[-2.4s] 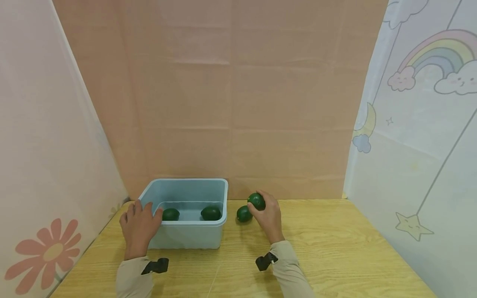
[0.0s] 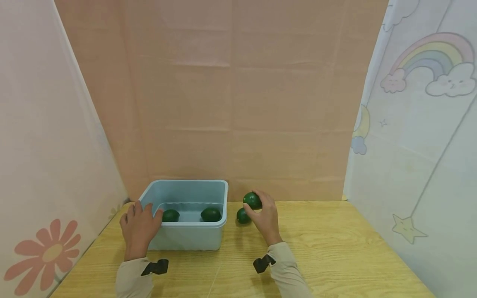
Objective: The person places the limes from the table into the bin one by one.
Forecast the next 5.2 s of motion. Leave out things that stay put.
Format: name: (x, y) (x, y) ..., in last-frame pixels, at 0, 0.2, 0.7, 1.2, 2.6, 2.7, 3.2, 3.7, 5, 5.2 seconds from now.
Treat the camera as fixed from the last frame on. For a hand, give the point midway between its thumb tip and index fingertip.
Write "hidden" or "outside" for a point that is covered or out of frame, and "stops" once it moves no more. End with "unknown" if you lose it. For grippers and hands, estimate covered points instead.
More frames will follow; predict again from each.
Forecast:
green lime: (253, 200) (252, 200) (251, 200) (249, 200) (239, 203) (239, 203) (236, 204) (234, 205) (229, 204) (228, 204)
right hand: (251, 198) (250, 198) (249, 198) (247, 199) (237, 203) (236, 203) (233, 204) (231, 205) (226, 205) (225, 205)

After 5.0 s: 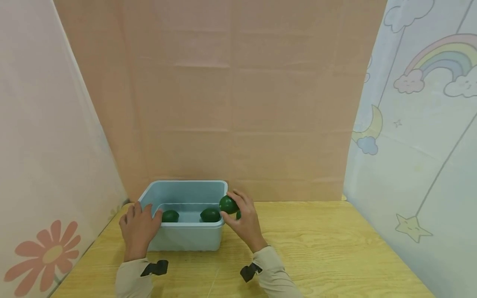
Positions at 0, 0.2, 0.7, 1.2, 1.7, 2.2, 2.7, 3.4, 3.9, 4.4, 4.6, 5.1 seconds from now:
green lime: (229, 204) (228, 204) (227, 205) (223, 205) (214, 205) (214, 206) (212, 206) (210, 210) (197, 213) (183, 216) (176, 217) (176, 217)
right hand: (226, 205) (225, 205) (223, 205) (220, 206) (213, 206) (211, 206) (209, 208) (207, 211) (208, 211) (209, 211) (209, 210) (213, 206)

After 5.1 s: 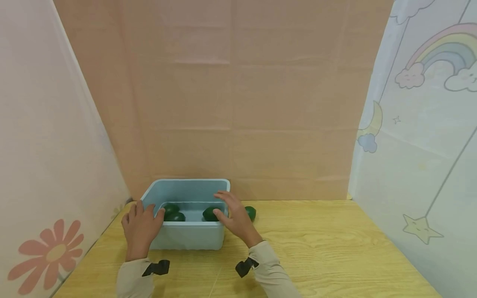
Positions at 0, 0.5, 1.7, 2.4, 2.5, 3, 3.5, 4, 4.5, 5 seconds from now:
right hand: (215, 205) (221, 202) (231, 197) (236, 199) stops

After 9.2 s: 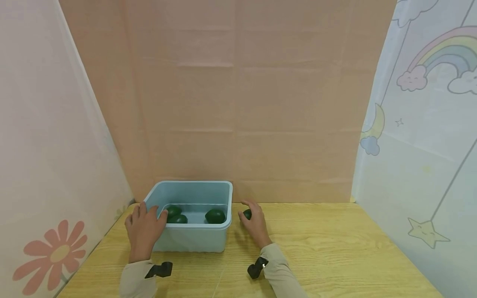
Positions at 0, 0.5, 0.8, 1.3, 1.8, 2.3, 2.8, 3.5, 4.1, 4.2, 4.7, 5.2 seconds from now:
right hand: (243, 209) (243, 210) (243, 210) (244, 212) (245, 215) (244, 218) (245, 219) (246, 219) stops

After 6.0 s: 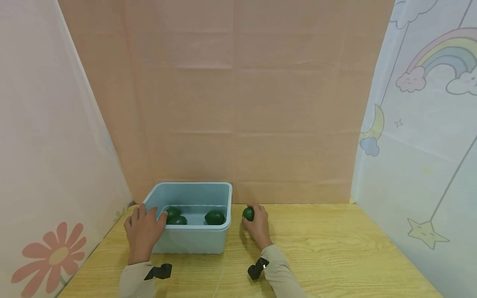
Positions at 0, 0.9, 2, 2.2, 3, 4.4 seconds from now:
right hand: (248, 215) (249, 211) (250, 208) (249, 208) (250, 205) (250, 203)

